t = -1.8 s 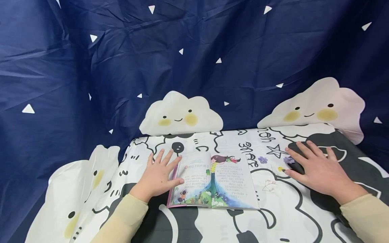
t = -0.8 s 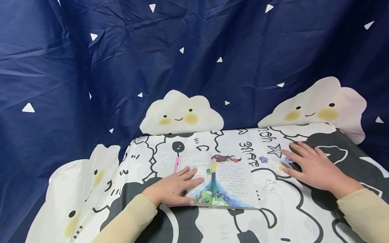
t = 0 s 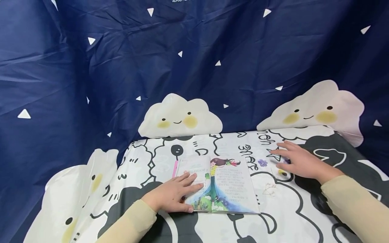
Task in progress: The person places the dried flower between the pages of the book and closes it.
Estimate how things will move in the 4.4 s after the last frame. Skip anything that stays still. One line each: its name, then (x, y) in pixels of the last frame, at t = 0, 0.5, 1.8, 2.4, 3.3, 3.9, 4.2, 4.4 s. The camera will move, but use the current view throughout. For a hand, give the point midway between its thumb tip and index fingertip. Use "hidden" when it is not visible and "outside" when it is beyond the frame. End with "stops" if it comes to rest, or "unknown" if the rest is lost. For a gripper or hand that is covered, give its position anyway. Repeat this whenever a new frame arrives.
purple dried flower: (263, 163) (263, 163) (263, 163) (263, 163) (263, 163) (254, 161) (248, 163) (244, 164)
right hand: (277, 158) (273, 159) (266, 158) (267, 160) (268, 158) (258, 156) (252, 157) (248, 159)

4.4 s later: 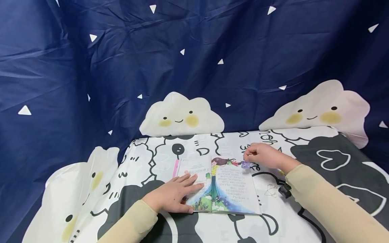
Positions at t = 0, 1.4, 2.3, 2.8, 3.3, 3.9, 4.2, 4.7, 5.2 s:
purple dried flower: (246, 165) (229, 179) stops
right hand: (250, 159) (232, 175) (236, 171) (246, 161) (247, 158) (248, 158) (252, 158) (251, 158) (246, 153)

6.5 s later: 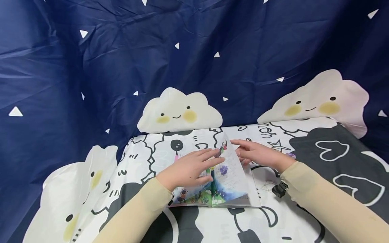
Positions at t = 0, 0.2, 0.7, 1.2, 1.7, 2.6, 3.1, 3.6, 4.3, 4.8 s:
left hand: (223, 169) (229, 163) (220, 162) (199, 166) (187, 179) (199, 186) (202, 191) (204, 193) stops
right hand: (237, 147) (233, 148) (227, 151) (238, 162) (245, 168) (247, 172) (247, 173) unknown

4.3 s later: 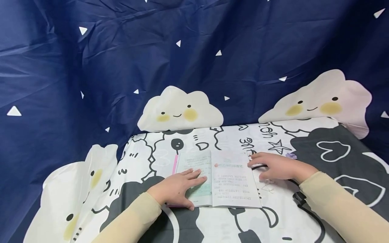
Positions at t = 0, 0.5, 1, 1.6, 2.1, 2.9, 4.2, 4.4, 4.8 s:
white dried flower sprig: (269, 185) (269, 185) (269, 185) (269, 185) (269, 185) (268, 184) (257, 173) (252, 174) (243, 174)
right hand: (258, 171) (269, 175) (272, 178) (273, 180) (273, 181) (275, 180) (262, 168) (257, 167) (249, 166)

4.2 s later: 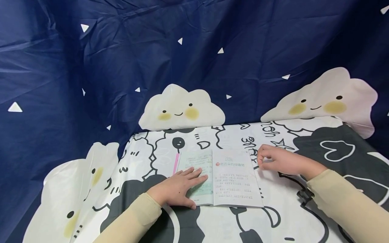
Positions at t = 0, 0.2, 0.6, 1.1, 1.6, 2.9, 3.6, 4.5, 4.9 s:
white dried flower sprig: (259, 172) (254, 173) (245, 173) (235, 175) stops
right hand: (264, 167) (259, 166) (251, 165) (242, 168) (241, 164) (252, 155) (252, 156) unknown

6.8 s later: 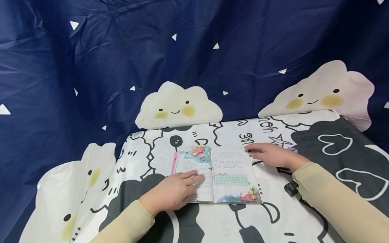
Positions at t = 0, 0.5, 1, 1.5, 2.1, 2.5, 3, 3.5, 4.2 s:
left hand: (196, 195) (195, 198) (208, 192) unknown
right hand: (253, 150) (252, 152) (252, 153) (253, 154) (272, 157) (277, 157) (279, 160) (282, 161) (270, 158)

